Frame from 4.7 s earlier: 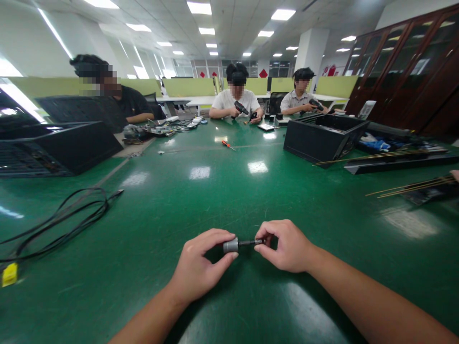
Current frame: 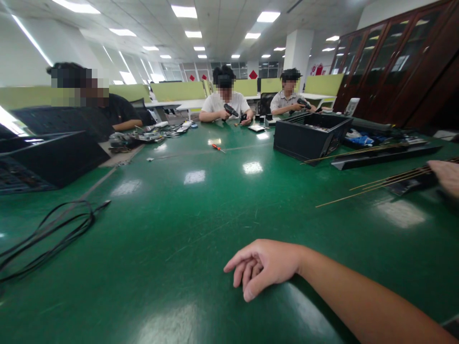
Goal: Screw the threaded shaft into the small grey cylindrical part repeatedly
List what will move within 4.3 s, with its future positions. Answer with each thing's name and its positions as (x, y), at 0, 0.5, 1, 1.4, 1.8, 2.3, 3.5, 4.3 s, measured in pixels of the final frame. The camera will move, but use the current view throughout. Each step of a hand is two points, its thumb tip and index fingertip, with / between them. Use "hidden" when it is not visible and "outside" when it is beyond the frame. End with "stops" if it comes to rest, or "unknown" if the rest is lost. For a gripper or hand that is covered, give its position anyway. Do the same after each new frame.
small grey cylindrical motor: hidden hidden (193, 272) (228, 259) (228, 254) stops
dark threaded shaft with metal tip: hidden hidden (193, 264) (247, 251) stops
right hand: (250, 316)/(223, 276) (249, 315)/(224, 277) (246, 250)/(237, 222) (252, 216)/(244, 223) (243, 260)/(238, 243) (244, 261)/(238, 250) (242, 258)/(240, 254) (241, 257)/(239, 255)

